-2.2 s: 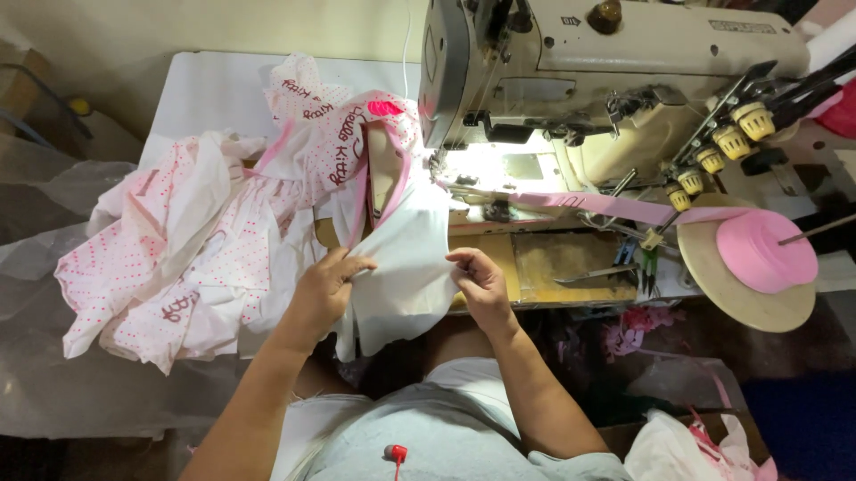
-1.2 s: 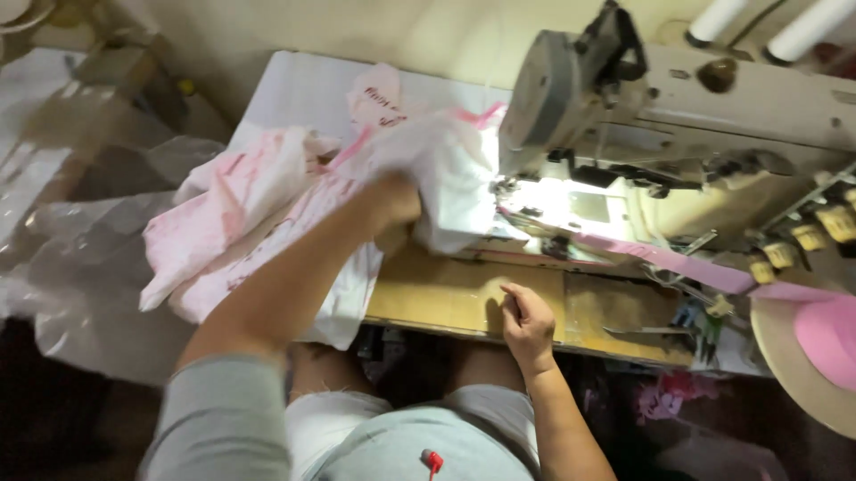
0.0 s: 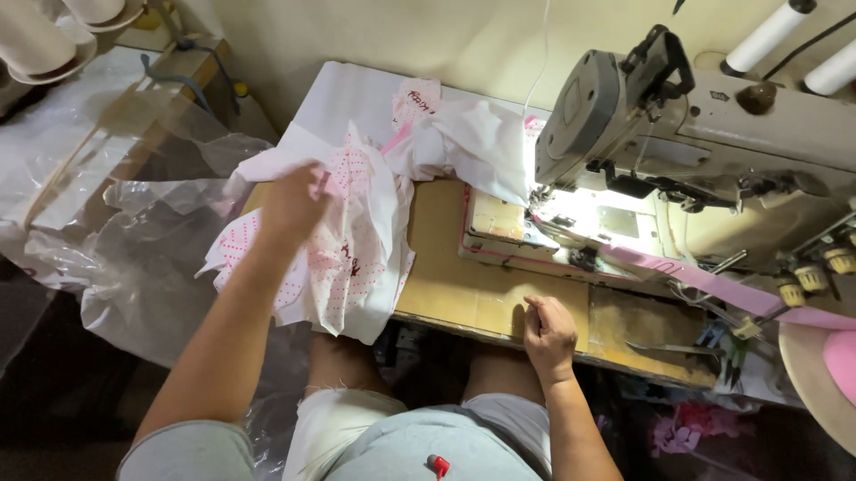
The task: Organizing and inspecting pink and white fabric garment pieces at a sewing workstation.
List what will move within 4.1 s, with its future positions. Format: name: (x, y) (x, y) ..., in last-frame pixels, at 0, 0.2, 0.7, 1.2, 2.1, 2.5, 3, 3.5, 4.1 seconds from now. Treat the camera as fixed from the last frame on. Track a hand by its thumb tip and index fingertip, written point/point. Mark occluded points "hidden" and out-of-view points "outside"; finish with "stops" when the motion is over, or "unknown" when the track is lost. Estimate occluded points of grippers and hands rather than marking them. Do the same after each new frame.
white and pink Hello Kitty garment: (337, 227) (340, 227) (377, 229) (380, 241) (375, 287) (367, 274) (430, 251) (450, 266) (484, 261)
left hand: (322, 197)/(328, 184) (318, 192)/(314, 181) (411, 236)/(422, 227) (337, 189)/(333, 187) (336, 203)/(343, 188) (421, 249)/(422, 243) (501, 226)/(509, 222) (517, 248)/(531, 225) (465, 273)/(479, 259)
right hand: (532, 304)/(521, 300) (532, 303)/(522, 300) (534, 306)/(524, 302) (411, 230)/(430, 190) (468, 345)/(456, 337) (455, 381)/(456, 384) (511, 296)/(498, 283) (525, 334)/(520, 332) (534, 321)/(528, 324)

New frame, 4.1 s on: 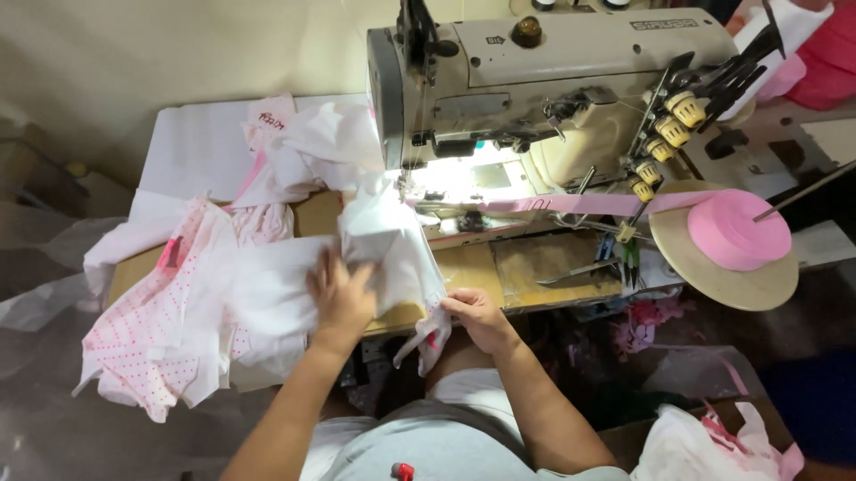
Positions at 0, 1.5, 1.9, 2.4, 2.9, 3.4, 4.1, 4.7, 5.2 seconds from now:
white and pink Hello Kitty garment: (358, 265) (397, 268) (368, 236) (359, 190) (343, 137) (375, 281) (248, 281) (316, 266) (331, 256)
left hand: (362, 278)/(371, 260) (380, 321)/(391, 304) (359, 222)/(355, 208) (390, 219)/(390, 202) (360, 153)/(363, 144) (384, 279)/(382, 247) (332, 340)/(348, 313) (386, 239)/(399, 220) (400, 218)/(394, 199)
right hand: (438, 299)/(434, 304) (419, 247)/(421, 256) (428, 256)/(422, 265) (424, 253)/(425, 234) (414, 233)/(406, 217) (371, 290)/(368, 285) (326, 261)/(320, 252) (399, 279)/(393, 274) (450, 265)/(450, 271)

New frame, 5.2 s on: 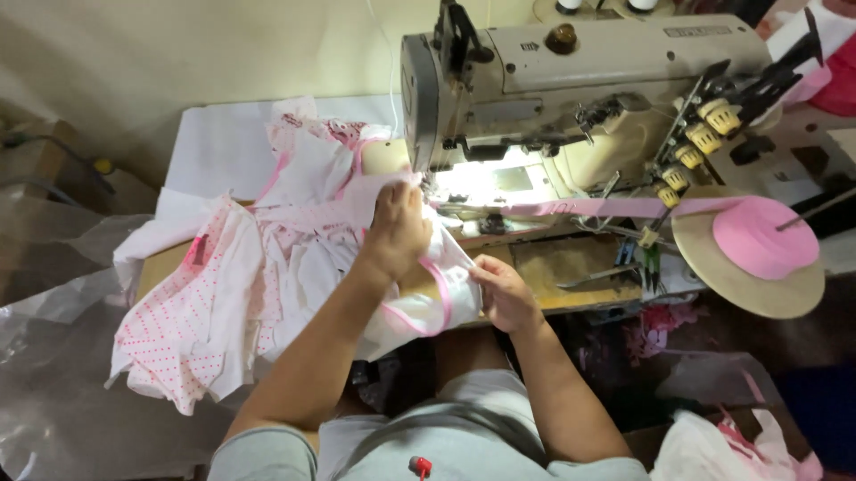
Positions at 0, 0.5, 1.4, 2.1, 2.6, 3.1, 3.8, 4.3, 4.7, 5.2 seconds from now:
white and pink Hello Kitty garment: (358, 261) (369, 256) (386, 237) (374, 190) (356, 186) (348, 178) stops
white garment piece with pink dots and bow: (185, 305) (185, 305) (185, 305) (185, 305) (185, 305) (189, 310) (203, 349) (175, 321) (186, 322) (192, 338)
left hand: (422, 223)/(417, 203) (429, 270)/(434, 245) (399, 189)/(392, 163) (374, 208)/(378, 207) (353, 253)/(351, 256) (256, 283)/(237, 267) (245, 354)/(257, 325) (193, 276)/(171, 247) (275, 311)/(277, 304) (270, 344)/(266, 329)
right hand: (471, 270)/(471, 276) (451, 277)/(458, 274) (435, 272)/(433, 271) (442, 232)/(435, 218) (444, 282)/(436, 264) (438, 288)/(428, 276) (294, 307)/(283, 244) (346, 267)/(345, 278) (357, 275)/(354, 279) (327, 300)/(325, 255)

